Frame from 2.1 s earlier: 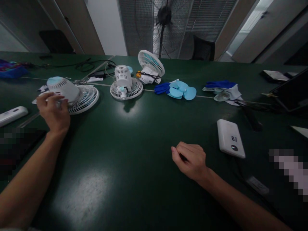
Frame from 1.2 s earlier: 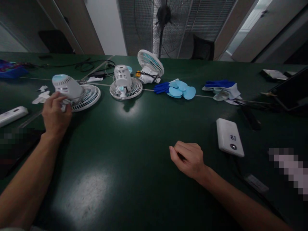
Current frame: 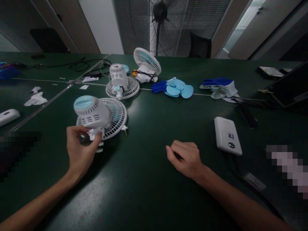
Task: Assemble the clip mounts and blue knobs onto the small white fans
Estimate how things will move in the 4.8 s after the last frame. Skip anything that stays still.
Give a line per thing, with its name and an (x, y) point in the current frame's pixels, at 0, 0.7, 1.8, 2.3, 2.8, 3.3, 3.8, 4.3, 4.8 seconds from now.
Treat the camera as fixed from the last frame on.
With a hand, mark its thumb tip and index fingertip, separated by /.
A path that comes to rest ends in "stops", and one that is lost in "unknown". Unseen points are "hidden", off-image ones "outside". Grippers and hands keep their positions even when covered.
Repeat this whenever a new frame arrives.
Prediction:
small white fan with blue cap: (100, 116) (166, 116) stops
white clip mount: (99, 147) (144, 143) (139, 145) (138, 136) (137, 134) (134, 128) (151, 142) (157, 144) (156, 144)
white screw knob: (125, 128) hidden (163, 147) (166, 145) (169, 142) (168, 139) (172, 139) (165, 146) hidden
left hand: (100, 133)/(87, 131) (157, 142)/(156, 129) (145, 153)/(136, 147) (136, 139)/(138, 134) (140, 139)/(138, 132) (137, 133)/(137, 127) (146, 151)/(153, 139) (154, 156)/(157, 142) (155, 155)/(158, 143)
right hand: (168, 148)/(172, 158) (172, 141)/(171, 142) (163, 156)/(159, 154) (163, 156)/(158, 152) (170, 145)/(165, 139) (173, 146)/(166, 141) (172, 145)/(171, 137) (175, 142)/(171, 134) (157, 163)/(155, 159)

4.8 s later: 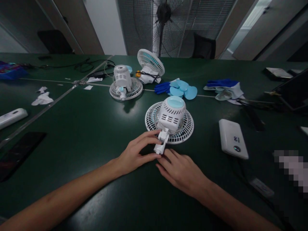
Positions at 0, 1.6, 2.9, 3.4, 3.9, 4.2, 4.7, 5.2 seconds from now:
white screw knob: hidden (175, 140) (170, 140) (169, 138) (170, 139) (170, 140) stops
right hand: (161, 166)/(159, 161) (176, 141)/(175, 137) (173, 142)/(171, 140) (172, 144)/(172, 137) (172, 143)/(171, 137) (171, 142)/(171, 142) (172, 146)/(170, 141) (172, 141)/(170, 147)

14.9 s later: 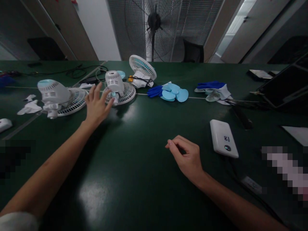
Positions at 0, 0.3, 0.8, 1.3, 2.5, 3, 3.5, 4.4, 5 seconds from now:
small white fan with cable: (118, 88) (119, 88) (118, 88) (124, 93) (164, 126) stops
white clip mount: (116, 100) (112, 101) (112, 102) (119, 110) (130, 144) (126, 134) (124, 133) (128, 138) (134, 146)
light blue screw knob: (113, 94) (111, 96) (113, 96) (192, 135) (192, 135) (192, 135) (192, 135) (192, 130) (196, 127)
left hand: (110, 100)/(107, 91) (111, 100)/(110, 93) (113, 98)/(110, 91) (120, 105)/(119, 101) (132, 144)/(133, 139) (129, 133)/(126, 129) (126, 132)/(125, 128) (132, 142)/(131, 130) (139, 149)/(143, 137)
right hand: (169, 143)/(168, 150) (169, 142)/(167, 150) (168, 141)/(167, 150) (168, 141)/(165, 144) (150, 172)/(141, 159) (140, 193)/(132, 163) (145, 188)/(133, 169) (194, 134)/(188, 122) (195, 128)/(193, 122)

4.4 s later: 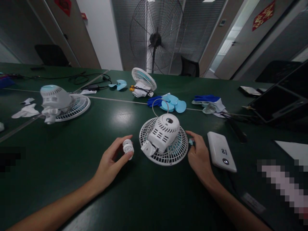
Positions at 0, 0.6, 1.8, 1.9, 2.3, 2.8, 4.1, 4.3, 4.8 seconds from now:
white clip mount: (128, 148) (134, 156) (148, 162) (149, 163) (155, 164) (155, 165) (154, 162) (155, 163) (158, 167)
light blue screw knob: (191, 141) (194, 138) (166, 159) (167, 160) (166, 158) (163, 158) (161, 156) (162, 156) (163, 160)
left hand: (132, 152)/(131, 139) (139, 160)/(143, 147) (152, 172)/(150, 150) (155, 176)/(151, 151) (156, 177)/(156, 152) (158, 180)/(155, 154) (158, 172)/(152, 153) (158, 173)/(152, 157) (161, 179)/(155, 164)
right hand: (193, 145)/(187, 133) (194, 139)/(192, 133) (165, 163)/(164, 155) (165, 164)/(165, 156) (166, 162)/(164, 156) (167, 161)/(161, 152) (167, 164)/(162, 154) (167, 162)/(162, 153) (166, 160)/(167, 164)

